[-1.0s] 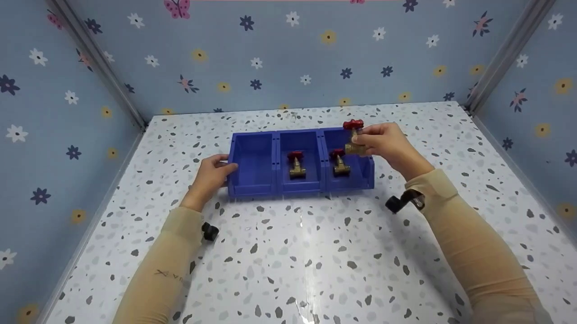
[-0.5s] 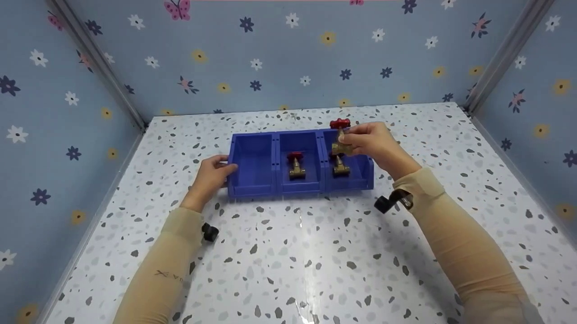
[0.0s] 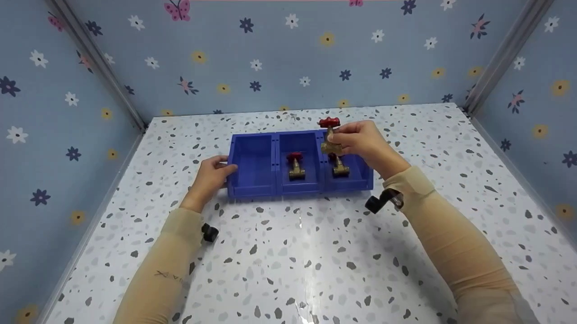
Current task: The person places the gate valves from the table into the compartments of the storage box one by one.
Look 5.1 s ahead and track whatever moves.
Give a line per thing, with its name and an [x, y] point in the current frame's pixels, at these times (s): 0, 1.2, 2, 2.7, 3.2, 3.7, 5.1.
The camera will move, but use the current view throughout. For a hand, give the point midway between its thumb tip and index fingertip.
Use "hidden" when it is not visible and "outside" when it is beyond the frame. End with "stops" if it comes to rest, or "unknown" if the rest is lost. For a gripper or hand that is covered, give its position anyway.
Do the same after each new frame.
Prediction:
brass gate valve with red handle: [331, 137] [301, 137] [284, 143] [272, 148] [267, 150] [260, 152] [247, 154]
right hand: [322, 134] [291, 134] [275, 140] [263, 145] [258, 146] [252, 150] [243, 153]

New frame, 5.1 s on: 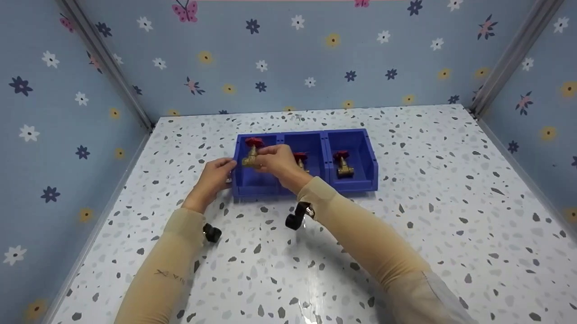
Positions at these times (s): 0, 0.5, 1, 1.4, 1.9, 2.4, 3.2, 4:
brass gate valve with red handle: [252, 154] [248, 158] [250, 163] [249, 164] [250, 165] stops

